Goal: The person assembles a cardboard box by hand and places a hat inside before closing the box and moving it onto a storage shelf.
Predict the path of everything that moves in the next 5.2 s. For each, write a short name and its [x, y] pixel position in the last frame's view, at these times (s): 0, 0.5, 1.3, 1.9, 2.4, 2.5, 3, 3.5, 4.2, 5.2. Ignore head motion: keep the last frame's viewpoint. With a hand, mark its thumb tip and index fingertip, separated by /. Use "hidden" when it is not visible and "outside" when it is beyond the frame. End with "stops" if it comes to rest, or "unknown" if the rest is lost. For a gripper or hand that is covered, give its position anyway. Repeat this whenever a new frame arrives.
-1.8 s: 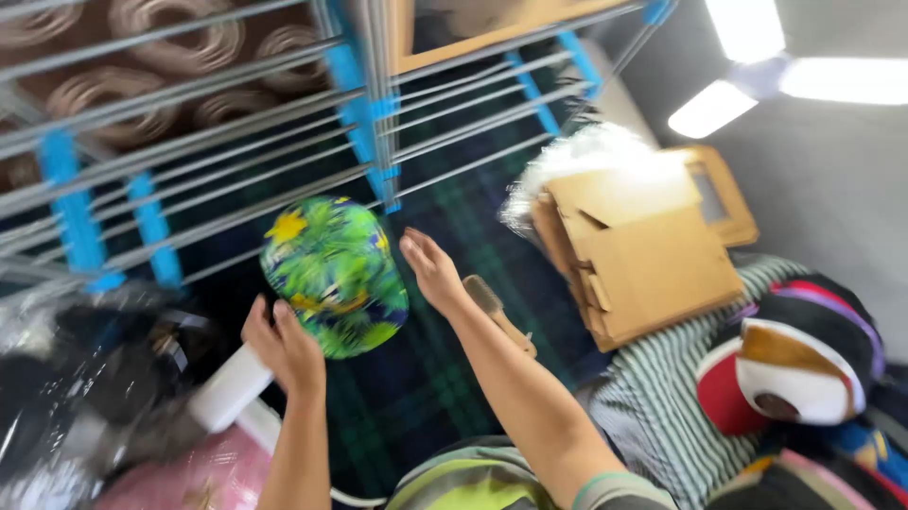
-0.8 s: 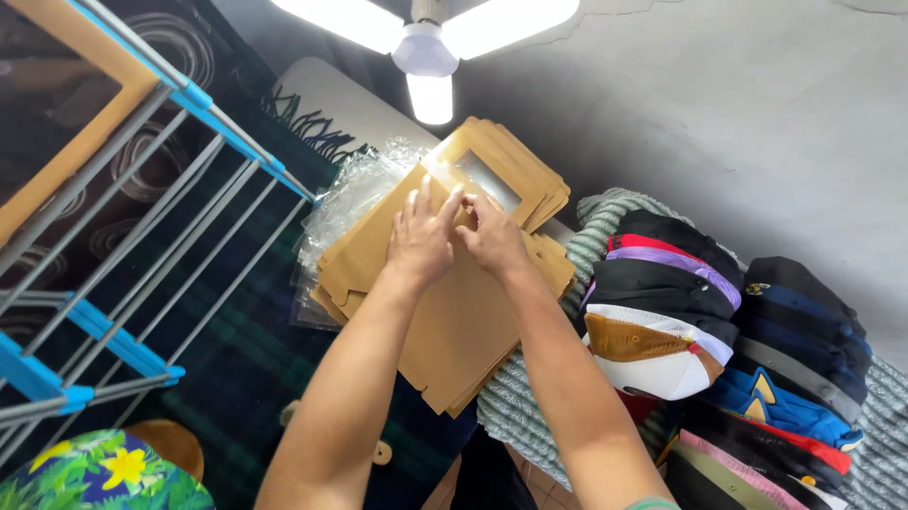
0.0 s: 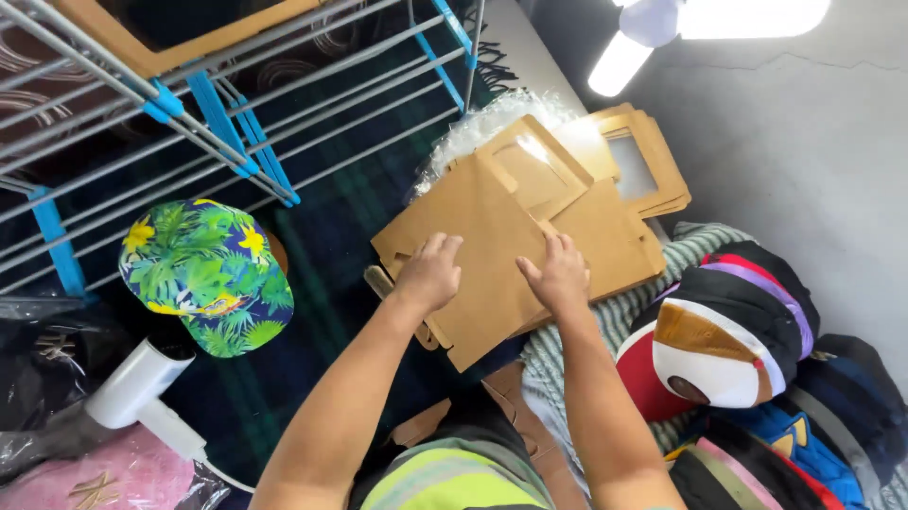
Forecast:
brown cardboard box with clear window: [485, 244] [479, 255] [267, 462] [311, 404] [257, 452] [252, 483] [266, 368] [259, 374] [247, 374] [255, 382]
left hand: [455, 271]/[459, 241] [473, 330]/[459, 296] [181, 496]/[161, 433] outside/[107, 485] outside outside [182, 485]/[74, 481] [153, 449]/[145, 392] [194, 429]/[182, 412] [176, 434]/[114, 423]
right hand: [520, 259]/[544, 232] [496, 247]/[525, 217] outside [416, 330]/[414, 315] outside/[276, 421] [284, 486]/[247, 448] [306, 422]/[310, 404] [355, 409]/[369, 411] [271, 325]/[308, 260] [283, 332]/[297, 281]

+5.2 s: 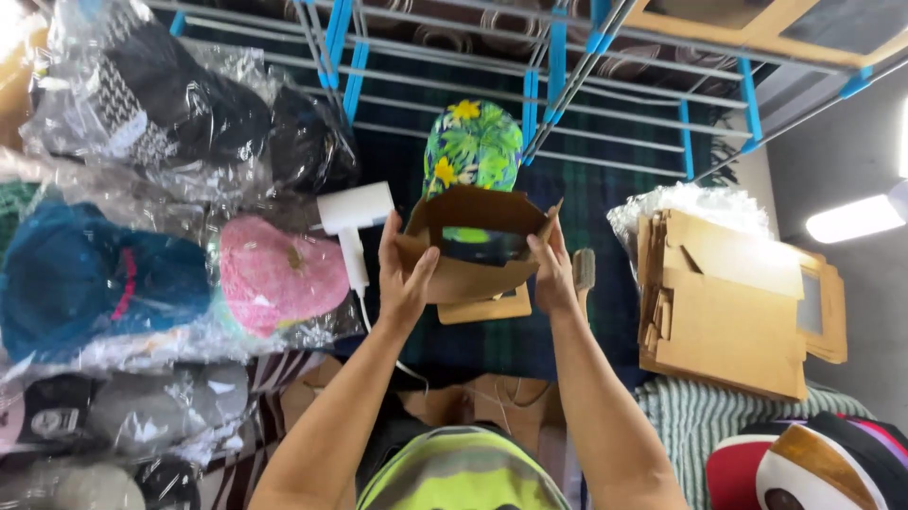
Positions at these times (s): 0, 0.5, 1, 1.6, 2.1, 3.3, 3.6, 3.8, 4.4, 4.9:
brown cardboard box with clear window: [477, 255] [481, 256] [475, 268] [480, 264] [479, 259] [496, 270] [503, 272] [518, 267] [491, 264] [489, 262]
left hand: [435, 248]/[390, 212] [448, 260]/[410, 216] [420, 270]/[404, 237] [414, 267]/[423, 254] [409, 247]/[418, 236] [458, 289]/[393, 204] [472, 300]/[411, 214] [478, 331]/[443, 246] [444, 305]/[425, 208] [447, 302]/[444, 249]
right hand: [538, 231]/[560, 204] [543, 247]/[554, 230] [536, 262]/[544, 236] [537, 264]/[548, 234] [526, 275]/[544, 234] [566, 295]/[556, 290] [571, 289]/[565, 290] [587, 273]/[582, 273] [558, 283]/[579, 227] [552, 262]/[569, 233]

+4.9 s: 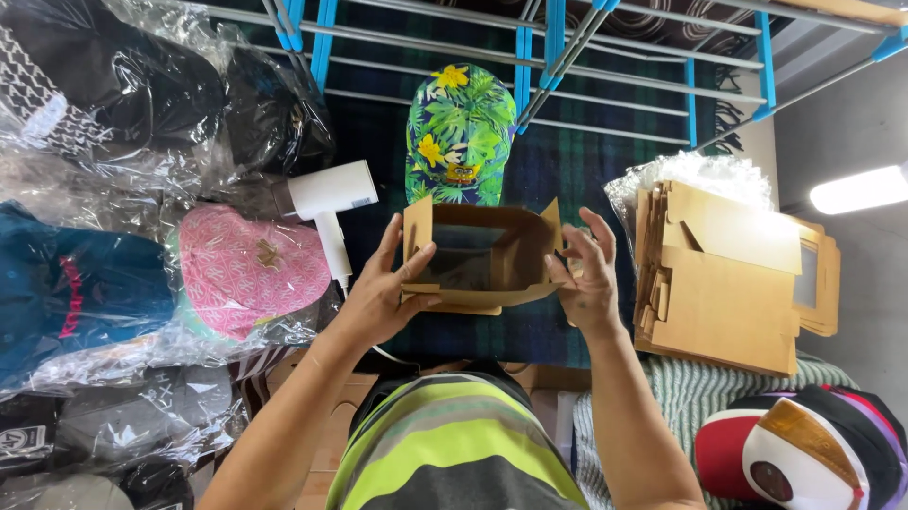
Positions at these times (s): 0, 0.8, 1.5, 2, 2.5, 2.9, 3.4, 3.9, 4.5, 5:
brown cardboard box with clear window: [482, 258] [480, 254] [470, 261] [473, 260] [478, 262] [452, 281] [456, 265] stops
left hand: [437, 300]/[433, 246] [427, 273]/[423, 245] [437, 252]/[412, 259] [430, 259]/[407, 217] [425, 251]/[413, 199] [461, 211]/[488, 175] [482, 209]/[485, 174] [464, 219]/[461, 200] stops
right hand: [550, 256]/[569, 226] [536, 229]/[542, 200] [517, 260]/[533, 236] [531, 256]/[537, 235] [546, 271]/[554, 224] [471, 367]/[508, 336] [457, 327]/[491, 290] [471, 268]/[482, 221] [464, 274]/[477, 240] [461, 280]/[470, 259]

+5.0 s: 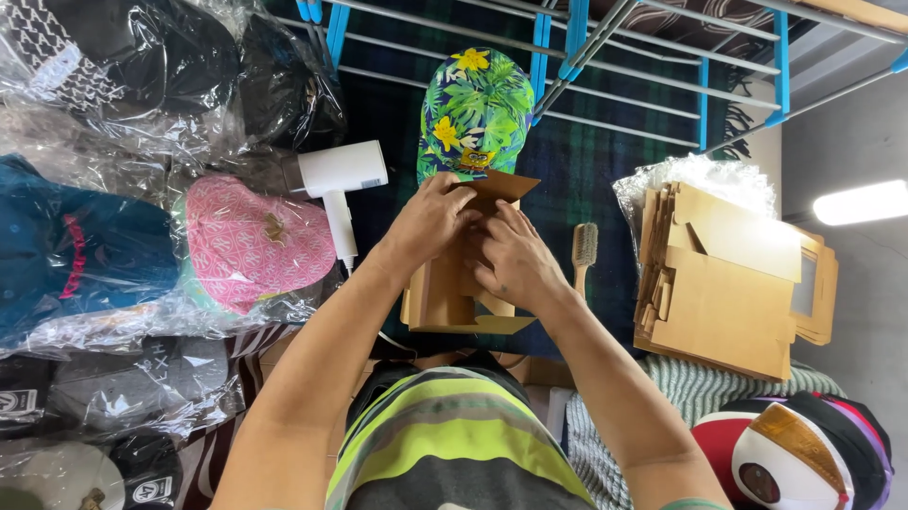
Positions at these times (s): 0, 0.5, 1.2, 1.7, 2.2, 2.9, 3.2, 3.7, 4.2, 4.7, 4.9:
brown cardboard box with clear window: [463, 259] [460, 261] [468, 258] [472, 256] [472, 255] [476, 254] [476, 249] [486, 253] stops
left hand: [479, 213]/[476, 194] [471, 215]/[472, 196] [483, 201]/[473, 194] [488, 189]/[470, 189] [489, 194]/[469, 188] [485, 195]/[467, 190] [486, 189]/[470, 179] [473, 194]/[467, 179] [470, 211]/[461, 179] [471, 217]/[458, 187] [479, 235]/[453, 188]
right hand: [469, 267]/[479, 246] [469, 306]/[477, 233] [490, 304]/[487, 228] [497, 302]/[494, 229] [497, 300]/[491, 233] [494, 296]/[500, 239] [491, 284]/[502, 237] [554, 287]/[576, 254] [563, 287]/[566, 261] [545, 286]/[561, 265] [519, 280]/[542, 257]

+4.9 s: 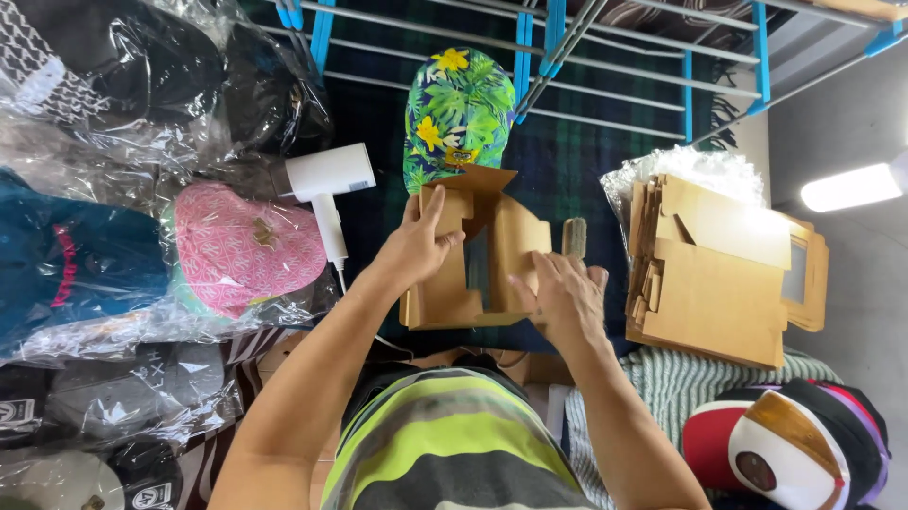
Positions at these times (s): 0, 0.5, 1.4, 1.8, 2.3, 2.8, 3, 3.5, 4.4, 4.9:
right hand: [509, 278]/[531, 255] [489, 206]/[512, 158] [485, 223]/[482, 208] [478, 234]/[474, 206] [488, 226]/[487, 216] [495, 290]/[487, 273] [500, 283]/[482, 275] [502, 284]/[488, 275] [486, 257]/[493, 214] [455, 252]/[494, 204]

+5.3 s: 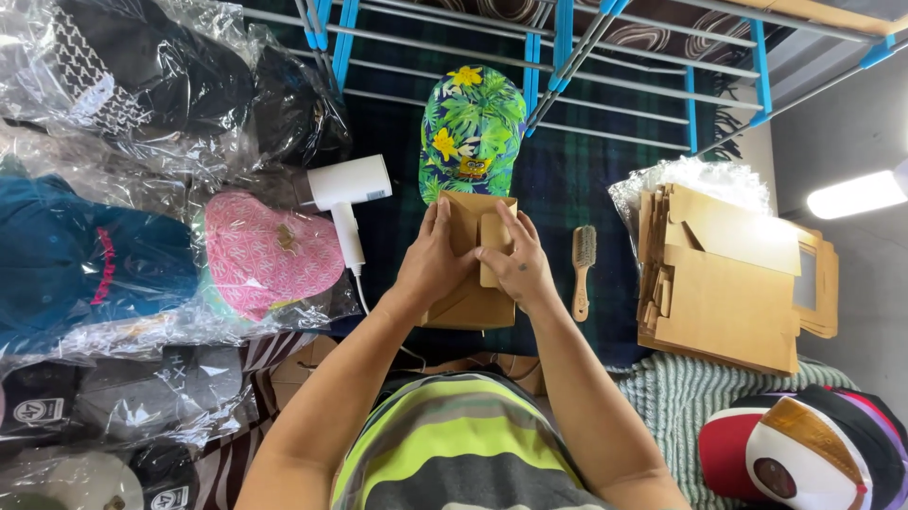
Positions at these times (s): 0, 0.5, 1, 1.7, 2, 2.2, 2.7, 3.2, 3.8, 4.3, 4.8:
brown cardboard box with clear window: [471, 262] [471, 263] [472, 263] [469, 263] [471, 261] [469, 296] [468, 229] [469, 259] [471, 257] [481, 239] [475, 253]
left hand: [485, 251]/[446, 200] [479, 243]/[441, 200] [478, 242]/[440, 198] [459, 243]/[427, 207] [465, 241]/[427, 218] [472, 288]/[430, 236] [498, 339]/[493, 292] [416, 303]/[413, 287] [395, 268]/[407, 223] [414, 252]/[399, 254] [404, 294]/[394, 287]
right hand: [474, 250]/[500, 201] [484, 259]/[503, 206] [485, 256]/[503, 206] [488, 251]/[510, 217] [493, 245]/[521, 223] [516, 241]/[517, 230] [522, 287]/[522, 248] [546, 285]/[566, 219] [533, 291]/[515, 259] [545, 208]/[567, 189] [526, 257]/[538, 219]

